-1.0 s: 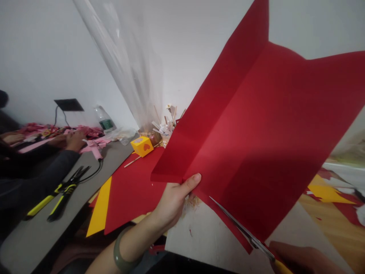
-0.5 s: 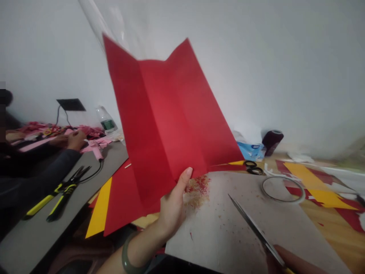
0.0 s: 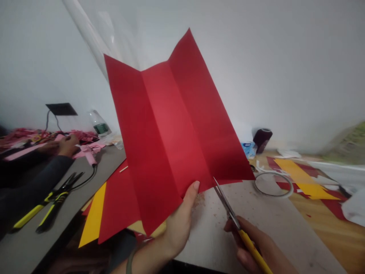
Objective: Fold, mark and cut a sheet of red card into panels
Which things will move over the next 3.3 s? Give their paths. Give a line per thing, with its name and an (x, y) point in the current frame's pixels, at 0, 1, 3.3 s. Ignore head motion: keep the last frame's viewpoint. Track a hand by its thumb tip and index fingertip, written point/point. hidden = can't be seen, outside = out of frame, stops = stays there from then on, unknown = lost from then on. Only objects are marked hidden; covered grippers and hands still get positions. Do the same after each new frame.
creased red card sheet: (173, 133) (183, 148) (207, 149)
left hand: (189, 184)/(189, 198) (199, 194)/(196, 205) (208, 200)/(199, 176)

